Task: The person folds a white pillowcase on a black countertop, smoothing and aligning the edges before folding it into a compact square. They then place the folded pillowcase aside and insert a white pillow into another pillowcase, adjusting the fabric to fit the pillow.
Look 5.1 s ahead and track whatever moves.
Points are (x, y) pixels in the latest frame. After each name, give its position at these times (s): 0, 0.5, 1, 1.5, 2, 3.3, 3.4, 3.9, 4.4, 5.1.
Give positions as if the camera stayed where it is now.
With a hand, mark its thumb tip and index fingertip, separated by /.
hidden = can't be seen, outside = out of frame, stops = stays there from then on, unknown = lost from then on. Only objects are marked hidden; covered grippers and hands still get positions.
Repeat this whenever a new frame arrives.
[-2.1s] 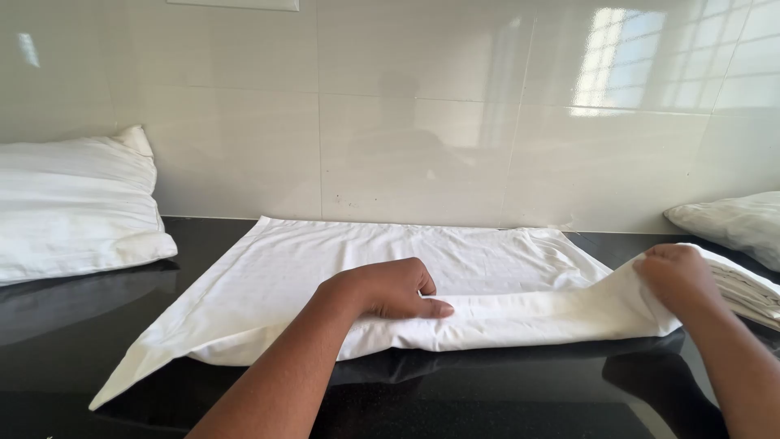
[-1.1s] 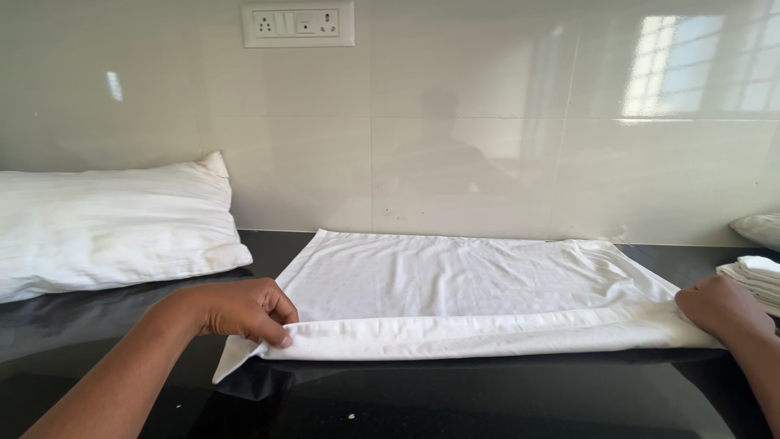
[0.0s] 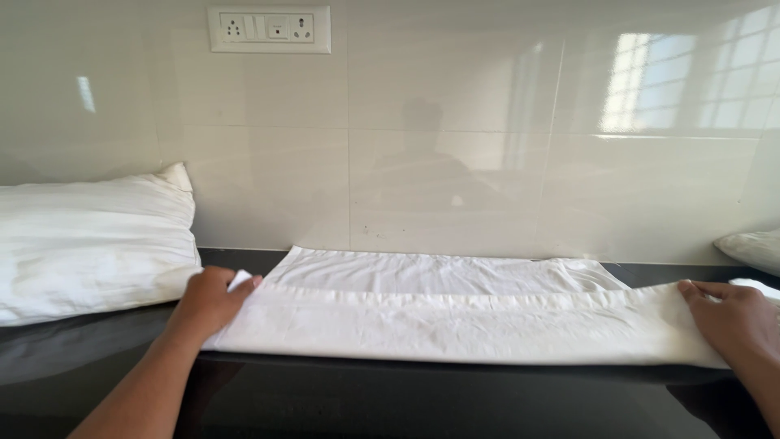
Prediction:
white pillowcase: (451, 310) (449, 304) (441, 312) (440, 319) (445, 311) (444, 325) (443, 327) (445, 333) (452, 331) (448, 337)
left hand: (260, 280)/(237, 298) (237, 304)/(228, 315) (221, 308)/(216, 314) (219, 315)/(211, 320) (229, 266)/(223, 273) (232, 296)/(221, 307) (229, 296)/(219, 309) (247, 305)/(228, 309) (263, 283)/(248, 285) (249, 291)/(237, 291)
right hand: (684, 288)/(695, 295) (690, 313)/(698, 325) (686, 328)/(702, 331) (697, 340)/(709, 347) (675, 293)/(686, 301) (672, 322)/(674, 324) (671, 323)/(673, 321) (656, 319)/(682, 325) (662, 291)/(669, 301) (662, 314)/(677, 322)

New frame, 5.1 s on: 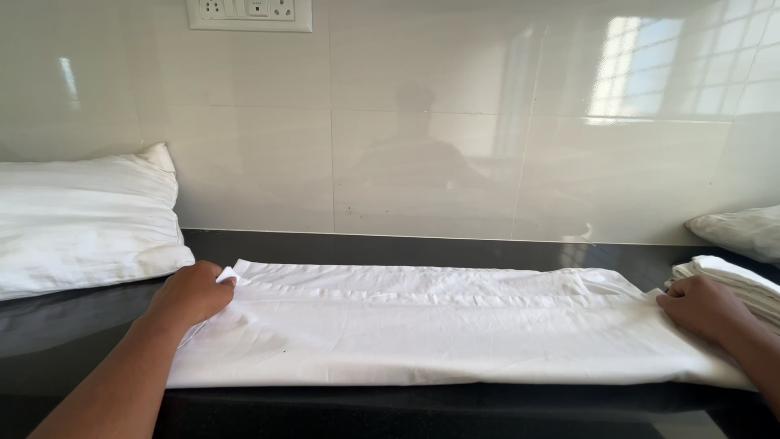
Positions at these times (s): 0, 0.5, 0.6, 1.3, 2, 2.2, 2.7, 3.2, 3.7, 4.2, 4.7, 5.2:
white pillowcase: (441, 327) (440, 334) (439, 333) (444, 338) (445, 325) (444, 329) (444, 343) (443, 338) (443, 340) (440, 356) (446, 347) (440, 352)
left hand: (231, 281)/(218, 281) (236, 275)/(225, 267) (229, 255)/(219, 261) (234, 287)/(215, 288) (232, 260)/(219, 265) (234, 273)/(225, 275) (231, 286)/(220, 286) (231, 272)/(218, 274) (233, 282)/(224, 280) (221, 268)/(212, 269) (233, 276)/(225, 274) (227, 286)/(222, 281)
right hand: (657, 301)/(672, 309) (676, 277)/(670, 281) (680, 268)/(674, 275) (668, 306)/(684, 311) (652, 288)/(668, 290) (648, 297)/(664, 300) (669, 306)/(681, 309) (651, 288)/(667, 291) (657, 301)/(666, 301) (677, 288)/(678, 291) (662, 293)/(672, 293) (671, 304)/(678, 304)

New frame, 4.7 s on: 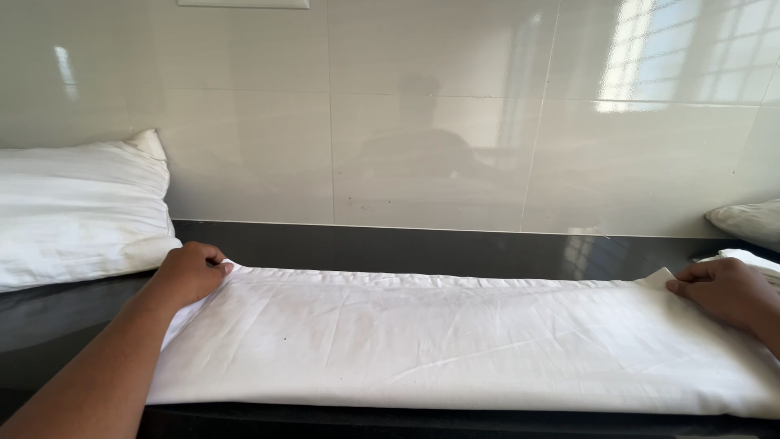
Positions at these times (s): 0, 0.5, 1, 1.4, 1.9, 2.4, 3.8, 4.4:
white pillowcase: (448, 341) (443, 347) (440, 342) (448, 345) (442, 348) (442, 348) (439, 352) (437, 353)
left hand: (231, 269)/(222, 267) (224, 279)/(219, 274) (210, 249)/(199, 251) (228, 270)/(226, 262) (235, 274)/(231, 270) (233, 275)/(225, 271) (229, 271)/(222, 268) (227, 271)/(219, 268)
right hand: (669, 287)/(678, 287) (678, 299)/(684, 298) (684, 264)/(683, 266) (671, 285)/(678, 288) (657, 294)/(668, 283) (644, 285)/(665, 298) (646, 295)/(660, 292) (653, 282)/(670, 289)

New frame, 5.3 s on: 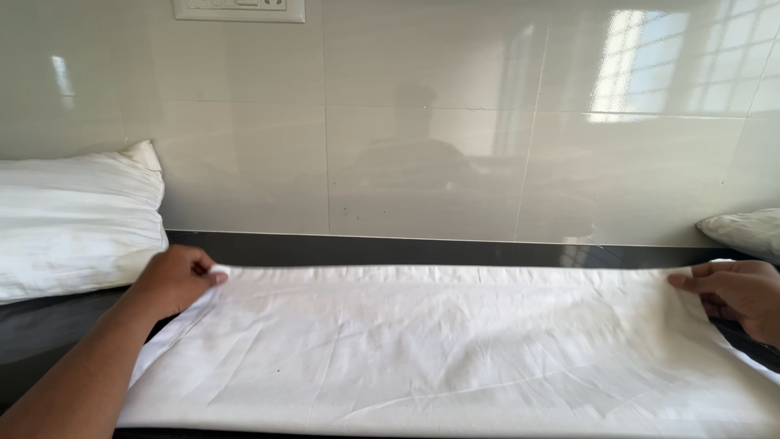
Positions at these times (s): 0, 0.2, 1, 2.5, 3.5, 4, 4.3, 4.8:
white pillowcase: (444, 348) (444, 354) (476, 49) (500, 61) (440, 350) stops
left hand: (225, 279)/(211, 275) (225, 283)/(211, 279) outside (162, 47)/(154, 54) (407, 316)/(416, 294) (445, 349)/(440, 316) (453, 332)/(447, 303) (433, 346)/(423, 312)
right hand: (678, 281)/(681, 284) (670, 284)/(678, 285) outside outside (525, 324)/(558, 302) (526, 323)/(557, 301) (468, 323)/(494, 293) (475, 338)/(496, 306)

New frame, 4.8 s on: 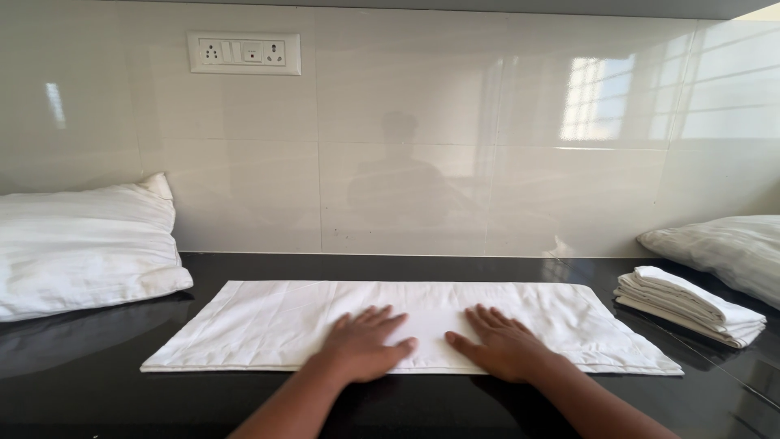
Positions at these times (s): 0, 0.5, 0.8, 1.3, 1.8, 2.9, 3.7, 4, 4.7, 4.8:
left hand: (415, 341)/(406, 314) (254, 326)/(240, 303) (254, 318)/(232, 304) (421, 331)/(413, 306) (332, 299)/(327, 282) (365, 290)/(367, 275) (401, 290)/(402, 286) (409, 302)/(400, 283) (414, 306)/(401, 280) (414, 307)/(401, 281)
right hand: (452, 336)/(472, 308) (581, 327)/(606, 311) (577, 320)/(604, 302) (421, 314)/(429, 297) (422, 318)/(433, 297) (420, 322)/(434, 299) (423, 322)/(436, 297) (425, 319)/(438, 296) (451, 299)/(461, 281) (490, 298)/(500, 278)

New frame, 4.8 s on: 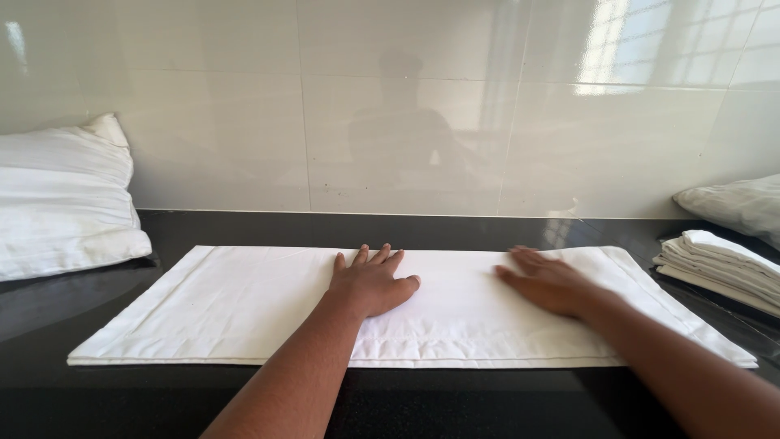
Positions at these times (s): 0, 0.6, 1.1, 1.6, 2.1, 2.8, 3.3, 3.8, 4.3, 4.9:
white pillowcase: (409, 306) (409, 306) (409, 306) (409, 306) (409, 306) (409, 306) (409, 306) (409, 306) (409, 306) (388, 315)
left hand: (412, 281)/(398, 250) (412, 278)/(398, 248) (408, 275)/(395, 246) (421, 270)/(410, 258) (469, 318)/(465, 289) (173, 283)/(178, 262) (411, 279)/(411, 264) (240, 261)/(233, 242) (209, 261)/(209, 242) (201, 258)/(171, 249)
right hand: (501, 270)/(511, 248) (577, 254)/(591, 236) (556, 297)/(562, 268) (562, 291)/(578, 257) (517, 313)/(535, 280) (515, 312)/(531, 281) (414, 257)/(435, 232) (405, 281)/(425, 257) (410, 283)/(427, 258) (412, 282)/(429, 258)

